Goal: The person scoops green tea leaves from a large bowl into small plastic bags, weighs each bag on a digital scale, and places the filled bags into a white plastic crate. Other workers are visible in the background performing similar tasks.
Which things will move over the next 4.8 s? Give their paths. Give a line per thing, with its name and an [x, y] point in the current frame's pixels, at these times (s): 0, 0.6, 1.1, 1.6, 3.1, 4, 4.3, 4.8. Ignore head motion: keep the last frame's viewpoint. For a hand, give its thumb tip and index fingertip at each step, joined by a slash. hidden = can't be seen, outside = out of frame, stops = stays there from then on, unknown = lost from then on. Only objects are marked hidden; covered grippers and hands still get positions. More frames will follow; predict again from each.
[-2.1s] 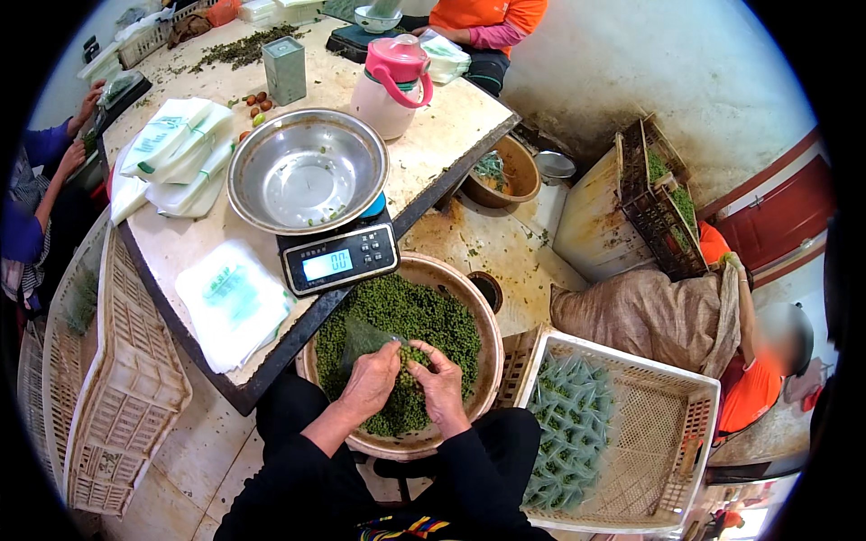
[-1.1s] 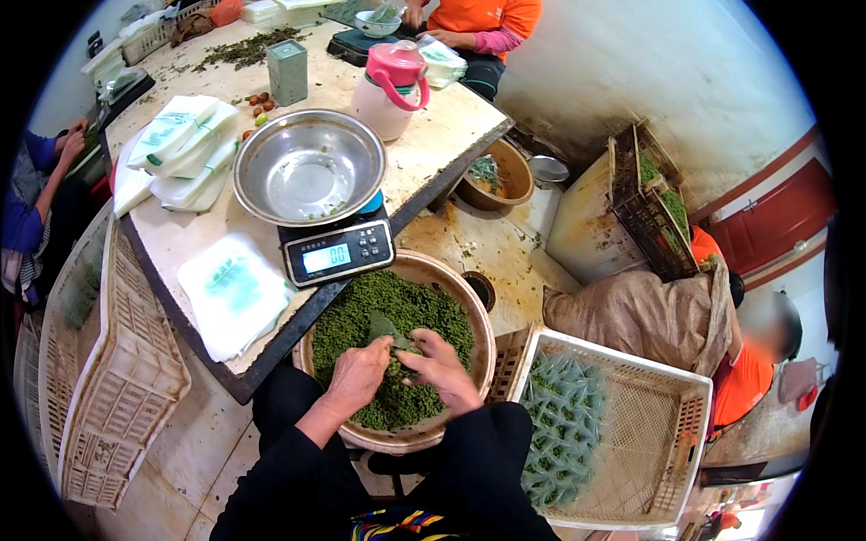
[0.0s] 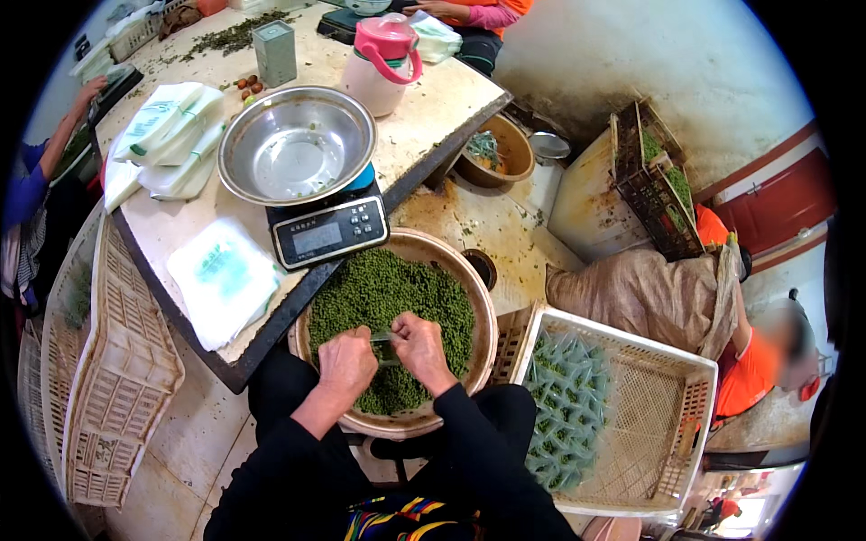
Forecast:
small clear plastic bag: [384, 349] [395, 334] [311, 146] [305, 163] [308, 152] [305, 159] stops
green peppercorn sprig: hidden hidden hidden hidden hidden [434, 250] [458, 302] [447, 312]
left hand: [365, 339]/[363, 336] [374, 341]/[373, 335] [319, 110]/[313, 106] [310, 339]/[305, 311] [281, 182]/[288, 161] [525, 364]/[561, 273] [689, 517]/[712, 485] [646, 528]/[672, 506]
right hand: [393, 328]/[397, 324] [405, 344]/[407, 320] [366, 347]/[369, 342] [381, 344]/[384, 340] [330, 167]/[326, 155] [445, 250]/[441, 234] [471, 305]/[470, 295] [465, 320]/[464, 306]

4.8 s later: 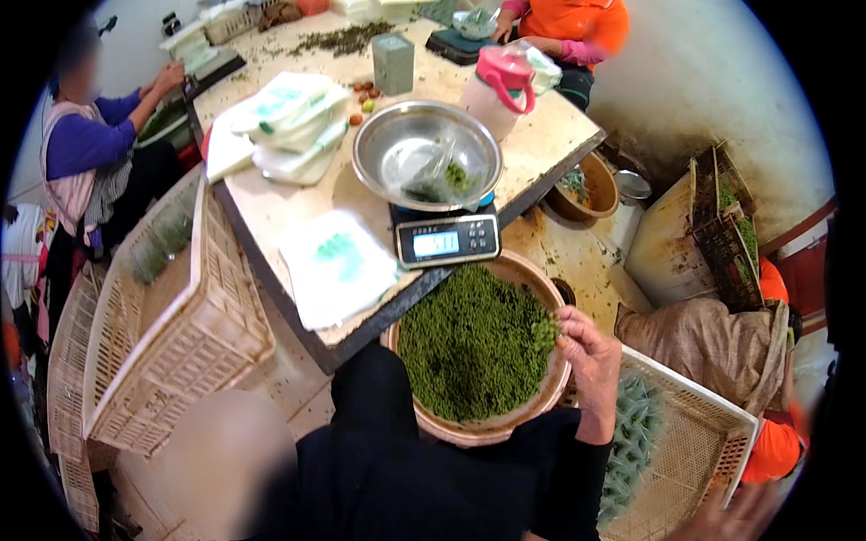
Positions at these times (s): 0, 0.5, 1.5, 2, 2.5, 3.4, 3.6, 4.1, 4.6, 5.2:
small clear plastic bag: [440, 176] [440, 176] [441, 226] [467, 291] [487, 331] [650, 378] [683, 415] [645, 401] [651, 405] hidden
green peppercorn sprig: [544, 331] [502, 347] hidden hidden hidden hidden hidden hidden hidden hidden
left hand: [683, 538]/[706, 521] [503, 364]/[497, 345] [452, 259]/[431, 195] [466, 291]/[466, 264] [470, 325]/[477, 317] [623, 371]/[652, 337] [585, 384]/[602, 362] [536, 389]/[544, 375] [459, 400]/[465, 378] [474, 405]/[479, 385]
right hand: [558, 341]/[559, 328] [511, 356]/[514, 342] [522, 234]/[516, 181] [500, 299]/[478, 277] [499, 376]/[499, 361] [667, 395]/[659, 386] [684, 414]/[685, 419] [656, 392]/[654, 409] [665, 400]/[676, 393] [661, 406]/[657, 402]

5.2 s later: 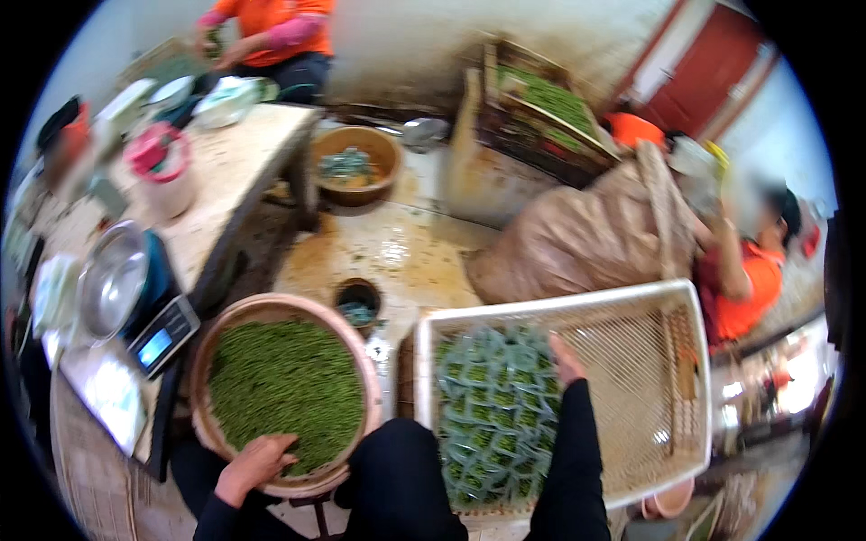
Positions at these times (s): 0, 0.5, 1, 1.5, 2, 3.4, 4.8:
small clear plastic bag: hidden hidden hidden [184, 381] [138, 397] [283, 466] [221, 432]
small clear plastic bag: hidden hidden hidden [168, 410] [250, 406] [289, 406] [270, 438]
left hand: [297, 459]/[294, 438] [143, 422]/[137, 414] [133, 404]/[132, 417] [197, 435]/[189, 439] [150, 448]/[143, 452] [288, 489]/[299, 489] [227, 451]/[223, 429]
right hand: [557, 340]/[553, 335] [493, 364]/[495, 355] [343, 372]/[342, 356] [236, 410]/[232, 399] [294, 409]/[294, 409] [330, 414]/[329, 412] [282, 431]/[271, 387]

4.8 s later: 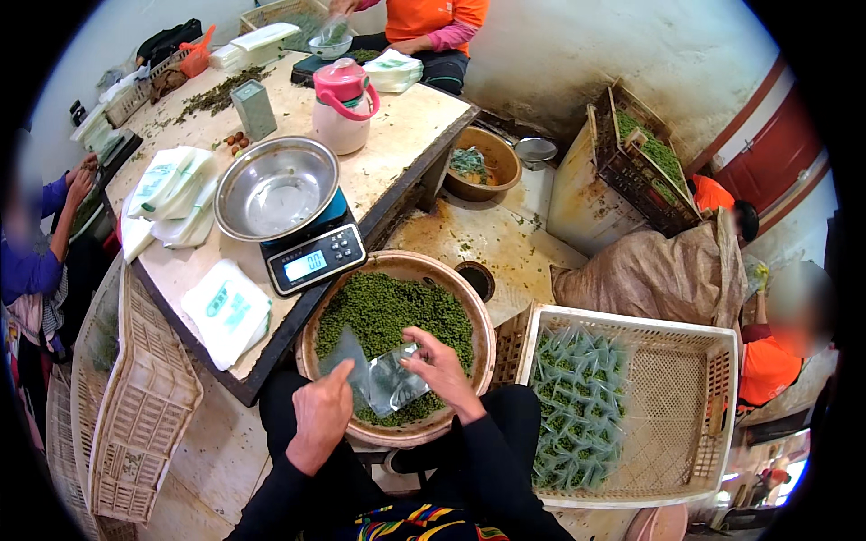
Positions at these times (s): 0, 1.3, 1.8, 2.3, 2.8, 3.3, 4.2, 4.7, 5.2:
small clear plastic bag: [346, 365] [384, 313] [387, 307] [373, 301] [381, 303] [388, 310] [384, 314] [390, 319] [380, 311]
small clear plastic bag: [396, 379] [395, 397] stops
handful of green peppercorns: hidden [435, 317] [409, 309] [405, 304] [405, 302] hidden hidden hidden hidden
left hand: [348, 385]/[354, 362] [376, 304]/[379, 301] [382, 309]/[385, 306] [382, 304]/[384, 305] [386, 306]/[390, 314] [381, 307]/[387, 305] [378, 313]/[380, 304] [385, 313]/[390, 305] [368, 317]/[371, 315]
right hand: [397, 377]/[398, 334] [425, 332]/[429, 310] [405, 325]/[408, 298] [402, 314]/[406, 290] [402, 313]/[409, 298] [399, 314]/[403, 288] [401, 310]/[403, 292] [405, 320]/[410, 297] [408, 314]/[409, 300]

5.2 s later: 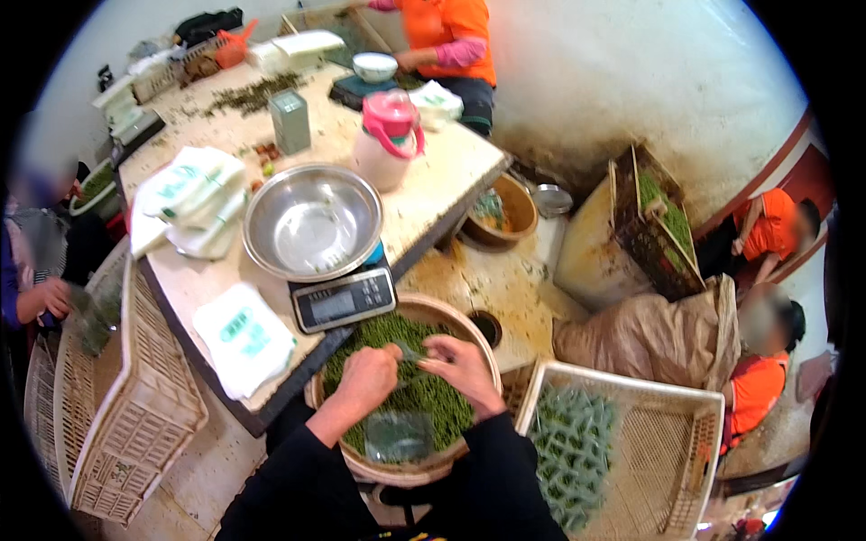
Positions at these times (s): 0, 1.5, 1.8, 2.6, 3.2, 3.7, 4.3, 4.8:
small clear plastic bag: [406, 360] [323, 242] [323, 242] [325, 251] [313, 253] stops
left hand: [390, 362]/[393, 360] [384, 429]/[383, 413] [311, 352]/[318, 325] [306, 273]/[316, 261] [340, 386]/[340, 366] [369, 403]/[374, 399] [357, 415]/[352, 396] [356, 416]/[351, 399]
right hand: [429, 363]/[431, 349] [410, 383]/[411, 384] [423, 376]/[417, 370] [349, 247]/[344, 239] [373, 287]/[372, 269] [380, 407]/[370, 391] [338, 260]/[337, 234] [392, 390]/[391, 391]

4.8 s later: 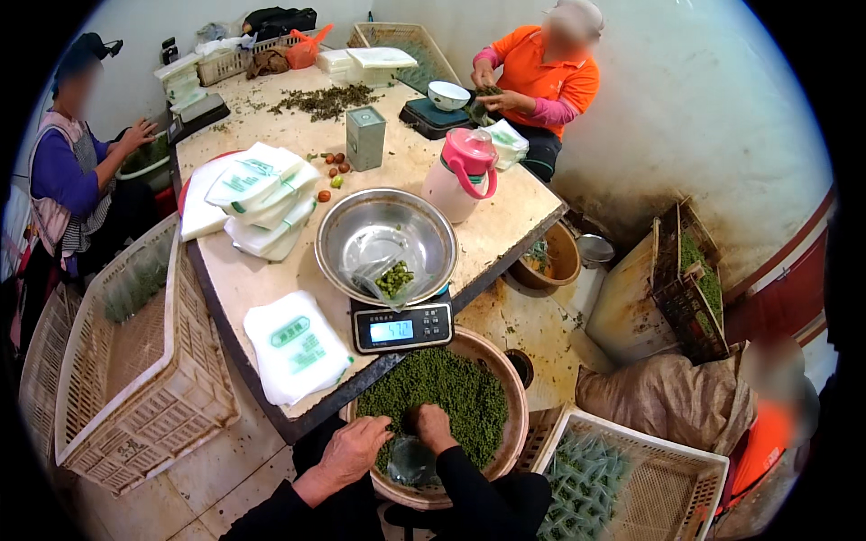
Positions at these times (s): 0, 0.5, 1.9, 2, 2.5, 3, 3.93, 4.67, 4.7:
left hand: [390, 438]/[388, 422] [393, 438]/[391, 423] [389, 415]/[393, 416] [391, 418]/[394, 420] [395, 430]/[398, 429] [399, 427]/[401, 424] [420, 394]/[412, 365] [402, 385]/[400, 381] [401, 385]/[399, 382]
right hand: [418, 415]/[418, 416] [445, 396]/[442, 399] [448, 333]/[450, 318] [426, 299]/[423, 280] [432, 404]/[431, 372] [436, 423]/[431, 416] [431, 385]/[434, 367] [422, 393]/[424, 381] [424, 392]/[426, 382]

